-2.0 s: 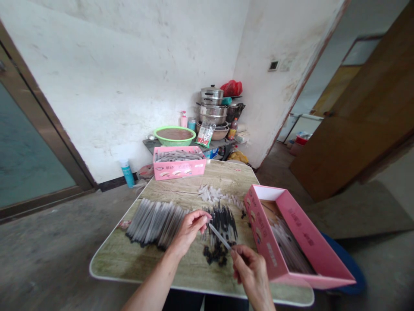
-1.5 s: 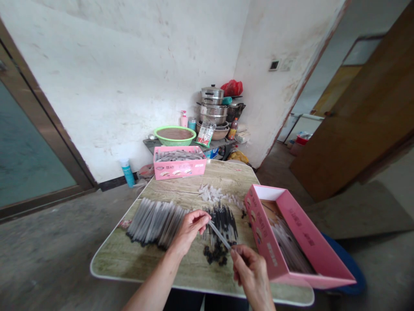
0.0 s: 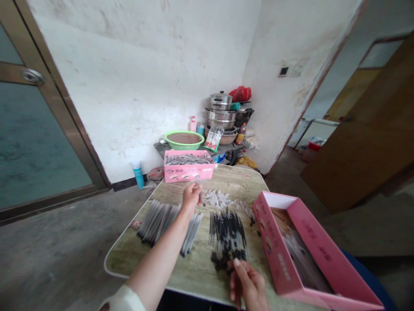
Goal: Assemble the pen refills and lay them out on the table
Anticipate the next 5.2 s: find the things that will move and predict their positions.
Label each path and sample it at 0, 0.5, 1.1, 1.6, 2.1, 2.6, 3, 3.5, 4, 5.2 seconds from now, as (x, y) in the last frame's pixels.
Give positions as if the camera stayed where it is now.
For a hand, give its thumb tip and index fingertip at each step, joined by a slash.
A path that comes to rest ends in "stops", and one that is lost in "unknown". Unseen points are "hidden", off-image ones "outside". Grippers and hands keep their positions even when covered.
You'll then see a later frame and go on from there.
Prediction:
translucent pen barrel: hidden hidden hidden hidden hidden (290, 233) (279, 236) (274, 222) (254, 231) (219, 237)
left hand: (206, 188)/(205, 190) (199, 218)/(201, 207) (184, 224)/(185, 211) (210, 226)/(212, 223) (211, 227)/(211, 228) (214, 229)/(212, 231) (218, 227)/(218, 231) (238, 253)/(237, 257) (237, 234)/(237, 241) (215, 223)/(215, 227)
right hand: (235, 260)/(230, 269) (246, 258)/(243, 271) (260, 247)/(256, 247) (313, 264)/(304, 259) (307, 253)/(303, 253) (289, 243)/(288, 243) (277, 234)/(274, 241) (273, 222)/(271, 226) (256, 228)/(255, 235) (253, 258)/(247, 259)

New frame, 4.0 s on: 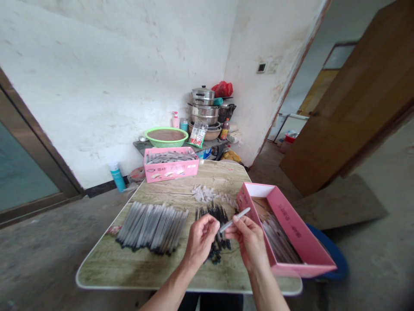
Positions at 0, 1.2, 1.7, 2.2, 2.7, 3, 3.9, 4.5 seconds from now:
translucent pen barrel: (235, 219) (204, 230) (204, 230) (204, 230) (206, 230) (206, 230) (207, 230) (208, 225)
left hand: (219, 225)/(219, 231) (199, 217)/(200, 221) (199, 218)/(201, 222) (199, 218)/(201, 222) (199, 219)/(201, 222) (199, 219)/(200, 223) (200, 220)/(200, 223) (204, 221)/(204, 221)
right hand: (237, 217)/(236, 224) (236, 245)/(232, 246) (233, 247)/(231, 251) (229, 249)/(229, 253) (225, 239)/(222, 240) (224, 239)/(221, 241) (220, 238)/(220, 239) (227, 233)/(223, 247)

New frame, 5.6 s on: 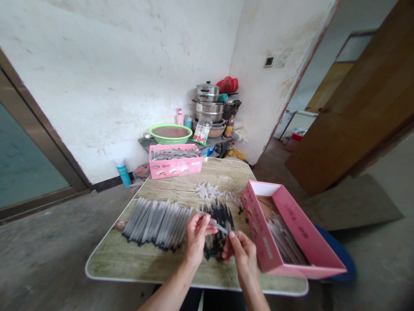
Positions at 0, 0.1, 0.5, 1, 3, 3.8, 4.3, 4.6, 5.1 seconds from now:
translucent pen barrel: (213, 222) (214, 223) (216, 224) (226, 222) (215, 229) hidden hidden hidden hidden
left hand: (209, 216)/(210, 218) (210, 217)/(210, 218) (211, 217)/(212, 219) (200, 199)/(202, 196) (210, 206)/(210, 209) (183, 201)/(182, 206) (185, 204)/(185, 202) (201, 216)/(201, 210) (200, 219)/(201, 210)
right hand: (232, 232)/(229, 244) (235, 230)/(229, 245) (234, 230)/(226, 244) (236, 236)/(232, 245) (225, 244)/(220, 256) (240, 250)/(237, 249) (283, 239)/(284, 238) unknown

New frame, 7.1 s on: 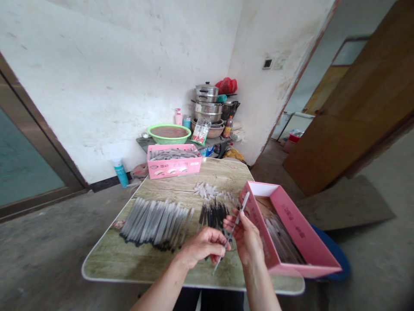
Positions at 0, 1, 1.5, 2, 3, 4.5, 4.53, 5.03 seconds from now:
translucent pen barrel: (241, 213) (228, 245) (201, 213) (194, 209) (206, 218) (213, 220) stops
black pen refill: (222, 254) (221, 229) hidden hidden hidden hidden hidden hidden
left hand: (225, 252)/(230, 250) (214, 215)/(219, 220) (197, 208)/(198, 209) (187, 203)/(187, 203) (195, 205)/(197, 207) (199, 207)/(202, 208) stops
right hand: (240, 212)/(234, 211) (225, 228)/(220, 242) (233, 231)/(225, 247) (225, 234)/(221, 238) (223, 229)/(224, 229) (227, 222)/(221, 233) (226, 223)/(221, 232) (224, 226)/(223, 236)

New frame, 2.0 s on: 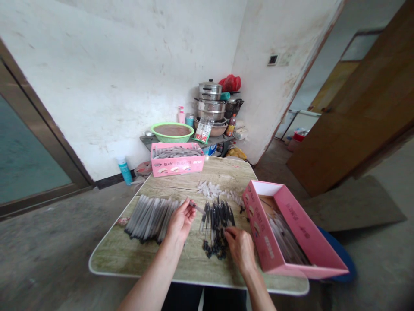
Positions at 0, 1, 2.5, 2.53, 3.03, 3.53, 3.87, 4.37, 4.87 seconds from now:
translucent pen barrel: (197, 207) (210, 216) (216, 218) (216, 218) (216, 218) (217, 219) (225, 215) (232, 217) (226, 214)
left hand: (190, 201)/(190, 201) (199, 203)/(201, 205) (203, 205)/(205, 207) (203, 205)/(205, 207) (203, 205)/(205, 207) (204, 206)/(206, 209) (205, 200)/(208, 201) (210, 199)/(213, 200) (209, 198)/(212, 196)
right hand: (228, 232)/(224, 237) (227, 228)/(228, 228) (231, 221)/(225, 232) (230, 221)/(224, 231) (227, 225)/(226, 235) (230, 223)/(225, 237) (235, 226)/(233, 238) (243, 228)/(242, 242) (239, 230)/(237, 240)

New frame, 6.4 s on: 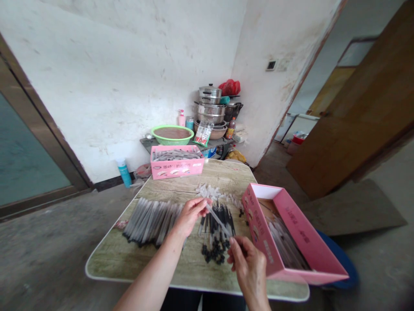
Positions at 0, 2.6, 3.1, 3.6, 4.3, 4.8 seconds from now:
translucent pen barrel: hidden hidden hidden (258, 227) (247, 214) (241, 215)
left hand: (207, 201)/(211, 202) (200, 215)/(204, 211) (202, 218)/(204, 214) (202, 217)/(206, 215) (219, 245)/(223, 241) (222, 246)/(223, 237)
right hand: (231, 239)/(229, 246) (286, 239)/(282, 240) (279, 231)/(279, 233) (253, 236)/(256, 238) (242, 215)/(241, 223) (236, 218)/(236, 226)

